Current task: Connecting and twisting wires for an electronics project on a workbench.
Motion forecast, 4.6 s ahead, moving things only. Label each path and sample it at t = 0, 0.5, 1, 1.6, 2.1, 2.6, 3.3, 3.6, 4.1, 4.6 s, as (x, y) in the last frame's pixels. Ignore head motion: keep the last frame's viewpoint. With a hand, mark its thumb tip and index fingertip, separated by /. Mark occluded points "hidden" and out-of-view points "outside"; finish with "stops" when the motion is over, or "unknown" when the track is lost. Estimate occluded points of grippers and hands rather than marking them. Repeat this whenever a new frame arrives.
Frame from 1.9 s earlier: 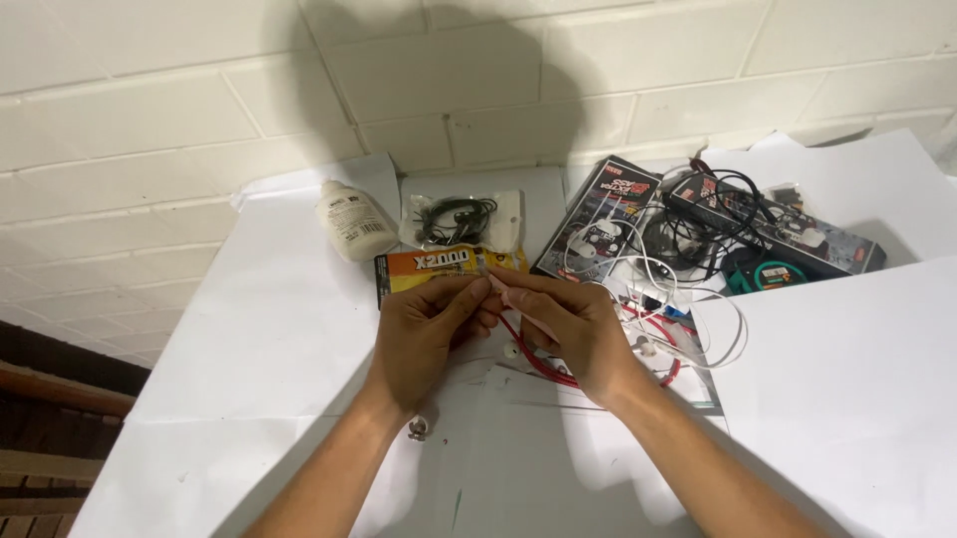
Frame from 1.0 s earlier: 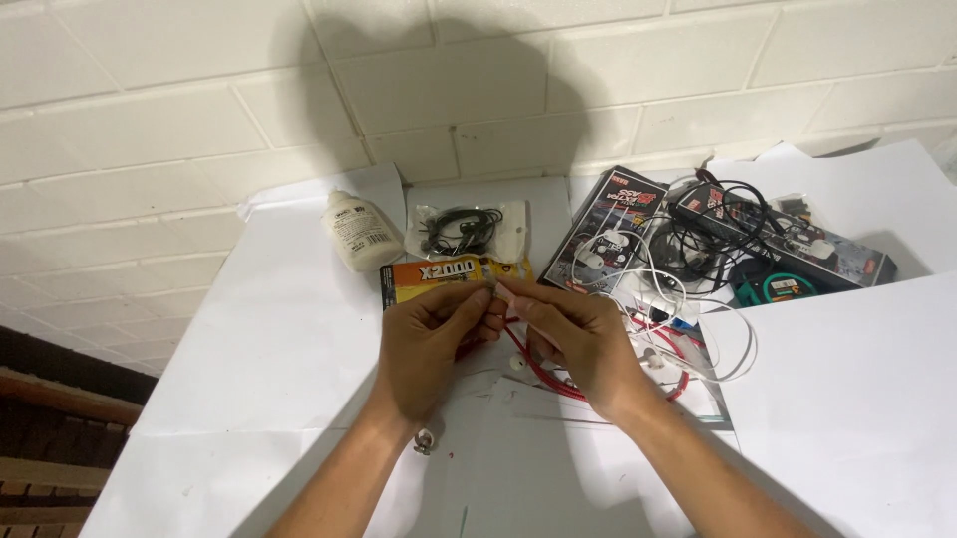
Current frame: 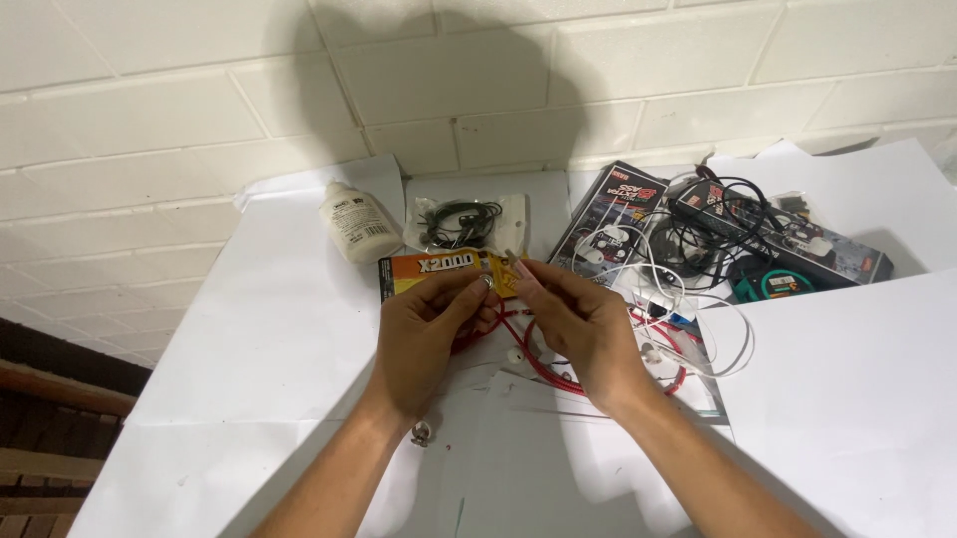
pink-handled tweezers: (526, 278) (546, 284) (543, 288) (541, 287) (540, 286) (541, 286) (540, 282) (541, 289) (511, 304) (452, 374)
tiny round earbud speaker driver: (487, 281) (505, 296) (505, 297) (508, 297) (504, 297) (502, 294) (507, 299) (474, 276) (390, 278) (359, 381)
left hand: (486, 285)/(488, 273) (503, 293)/(504, 280) (504, 297)/(502, 284) (508, 297)/(504, 285) (501, 296)/(503, 286) (503, 292)/(500, 283) (501, 300)/(499, 281) (481, 283)/(466, 265) (401, 290)/(382, 261) (361, 402)/(357, 374)
right hand: (523, 287)/(514, 265) (513, 302)/(514, 296) (517, 303)/(516, 296) (520, 303)/(512, 295) (521, 303)/(514, 297) (518, 302)/(512, 293) (528, 295)/(519, 308) (521, 300)/(521, 316) (503, 315)/(512, 330) (457, 369)/(452, 370)

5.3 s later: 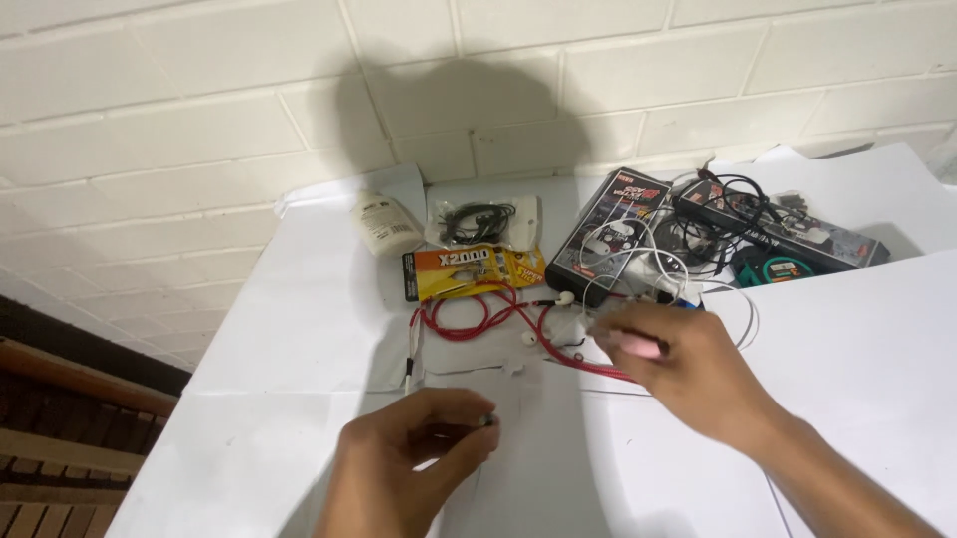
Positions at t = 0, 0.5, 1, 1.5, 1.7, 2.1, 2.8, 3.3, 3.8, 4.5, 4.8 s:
pink-handled tweezers: (634, 344) (629, 327) (569, 303) (594, 231) (565, 221) (508, 252) (541, 299) (580, 292) (585, 294) (578, 298) (578, 289)
red-corded earphones: (520, 315) (520, 315) (526, 312) (537, 316) (531, 321) (529, 325) (528, 342) (533, 343) (531, 358) stops
tiny round earbud speaker driver: (489, 420) (529, 360) (501, 323) (467, 285) (452, 280) (442, 278) (484, 311) hidden hidden hidden hidden
left hand: (494, 437)/(491, 415) (521, 371)/(535, 351) (506, 338)/(507, 314) (483, 299)/(468, 276) (468, 292)/(451, 272) (459, 287)/(445, 267) (489, 316)/(491, 290) (500, 315)/(501, 297) (515, 326)/(524, 302) (521, 327)/(519, 318) (514, 315)/(510, 297)
right hand: (609, 344)/(592, 334) (605, 322)/(587, 312) (576, 301)/(562, 293) (564, 238)/(575, 231) (531, 234)/(542, 212) (523, 266)/(521, 254) (502, 306)/(497, 297) (526, 315)/(518, 300) (537, 330)/(526, 313) (535, 330)/(512, 321) (538, 315)/(519, 321)

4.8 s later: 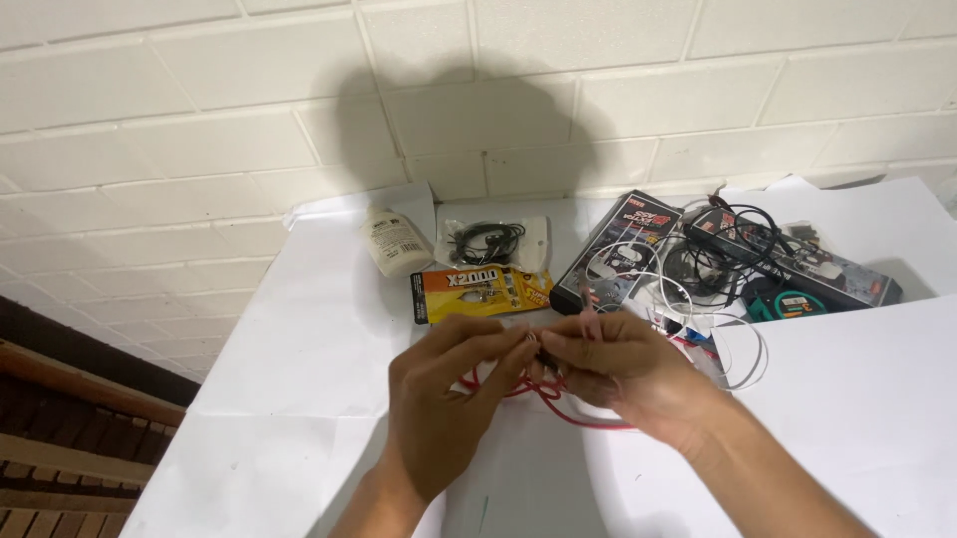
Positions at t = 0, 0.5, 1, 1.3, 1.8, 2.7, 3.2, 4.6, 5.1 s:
pink-handled tweezers: (591, 321) (582, 316) (598, 313) (592, 312) (567, 347) (623, 300) (623, 308) (612, 350) (608, 372)
tiny round earbud speaker driver: hidden (513, 333) (513, 329) (504, 327) (479, 313) (507, 332) (511, 335) hidden hidden
small white earbud cap: hidden hidden hidden hidden hidden (547, 329) (541, 329) (525, 349) (532, 362)
left hand: (528, 350)/(525, 332) (516, 343)/(503, 328) (517, 357)/(509, 321) (511, 353)/(498, 298) (484, 328)/(490, 298) (513, 347)/(514, 314) (515, 351)/(519, 316) (518, 359)/(524, 341) (531, 368)/(530, 380)
right hand: (550, 346)/(529, 350) (539, 343)/(508, 340) (540, 336)/(547, 369) (533, 337)/(551, 372) (543, 362)/(541, 361) (550, 327)/(543, 319) (556, 333)/(540, 327) (540, 368)/(535, 349) (546, 384)/(540, 365)

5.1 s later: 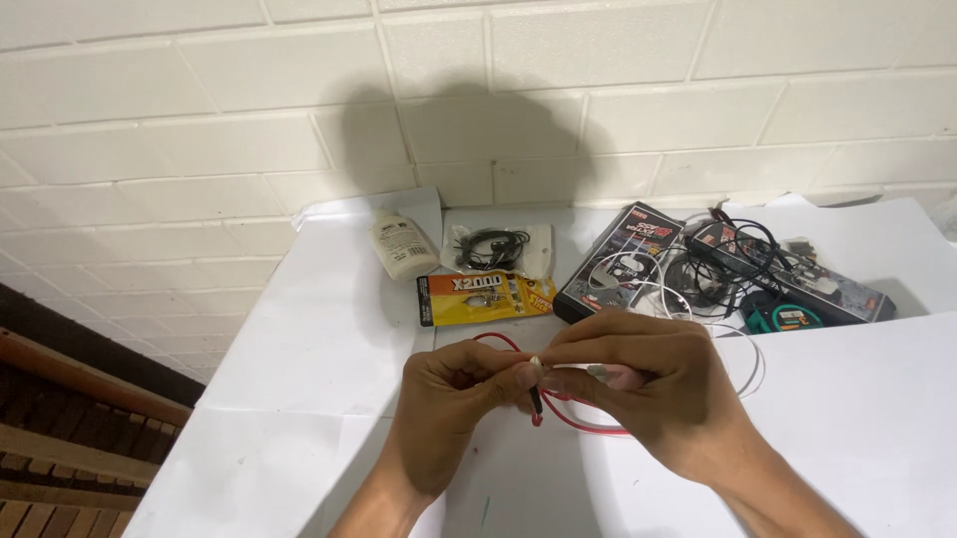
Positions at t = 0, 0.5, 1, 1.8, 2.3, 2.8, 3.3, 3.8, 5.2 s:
pink-handled tweezers: (610, 374) (617, 369) (631, 366) (643, 356) (638, 367) (632, 371) (620, 365) stops
red-corded earphones: (546, 402) (548, 404) (549, 406) (549, 403) (548, 391) (551, 386) (555, 388) stops
small white earbud cap: (535, 363) (544, 364) (552, 368) (560, 369) (562, 381) (565, 389) (555, 385) (560, 384) (551, 377)
left hand: (535, 369)/(533, 381) (534, 370)/(544, 376) (545, 383)/(546, 378) (554, 384)/(559, 371) (549, 388)/(552, 397) (571, 409)/(565, 385) (550, 388)/(564, 375) (569, 391)/(567, 364) (552, 384)/(558, 362)
right hand: (550, 384)/(544, 365) (557, 382)/(549, 354) (561, 379)/(555, 362) (576, 382)/(553, 367) (572, 386)/(554, 386) (570, 387)/(570, 407) (575, 377)/(570, 411) (576, 376)/(573, 409) (578, 377)/(567, 397)

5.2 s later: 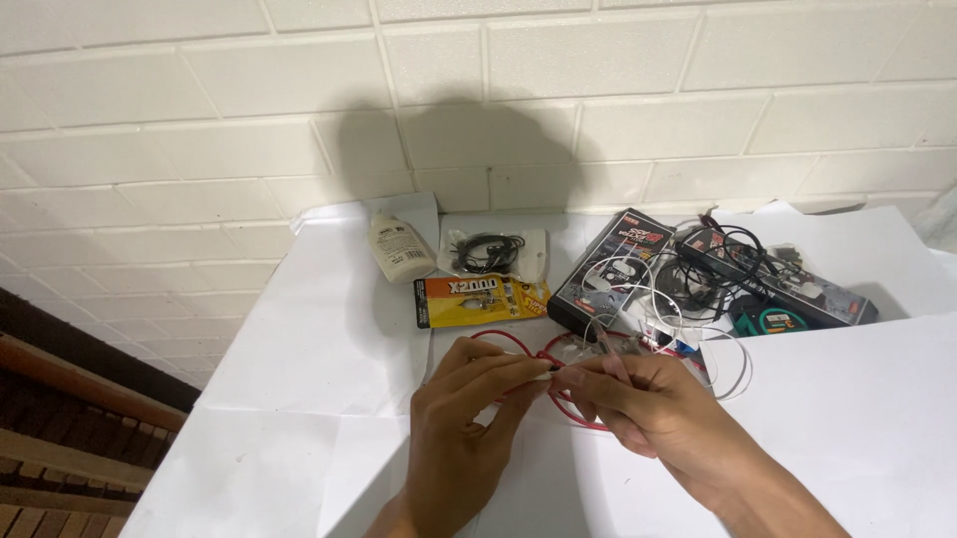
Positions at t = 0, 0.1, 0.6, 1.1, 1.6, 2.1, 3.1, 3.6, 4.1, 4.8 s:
pink-handled tweezers: (615, 368) (614, 367) (634, 354) (624, 380) (618, 405) (610, 410) (632, 400) (582, 395) stops
left hand: (545, 382)/(551, 360) (547, 381)/(551, 363) (555, 397)/(549, 366) (542, 389)/(546, 360) (560, 403)/(568, 364) (556, 406)/(565, 386) (551, 400)/(563, 374) (557, 405)/(558, 384) (554, 406)/(555, 394) (554, 404)/(559, 383)
right hand: (571, 377)/(560, 397) (566, 374)/(581, 408) (583, 369)/(566, 358) (568, 388)/(550, 380) (600, 393)/(568, 389) (591, 397)/(562, 394) (582, 408)/(560, 424) (583, 408)/(553, 362) (579, 417)/(552, 374) (589, 414)/(554, 376)

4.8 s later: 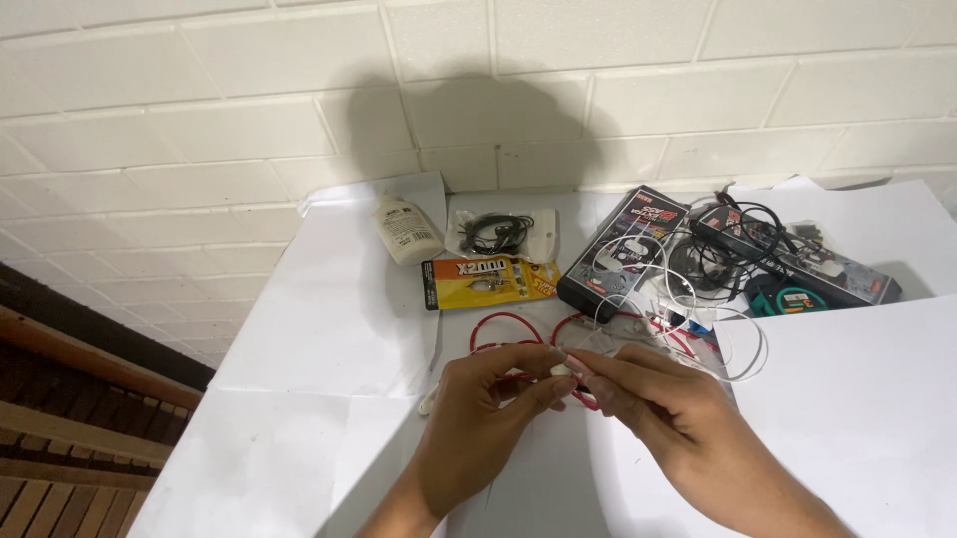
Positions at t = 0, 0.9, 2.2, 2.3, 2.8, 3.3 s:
pink-handled tweezers: (588, 375) (625, 367) (616, 391) stops
small white earbud cap: (561, 371) (466, 312) (459, 333) stops
opened white earbud with white cord: (426, 405) (426, 405) (438, 404) (442, 411) (459, 405) (479, 398)
left hand: (566, 383)/(571, 361) (472, 318)/(470, 305) (422, 441)/(450, 411) (441, 436)/(455, 412) (471, 451)/(481, 434) (475, 410)/(480, 399)
right hand: (601, 392)/(565, 355) (614, 386)/(593, 350) (593, 388)/(585, 365) stops

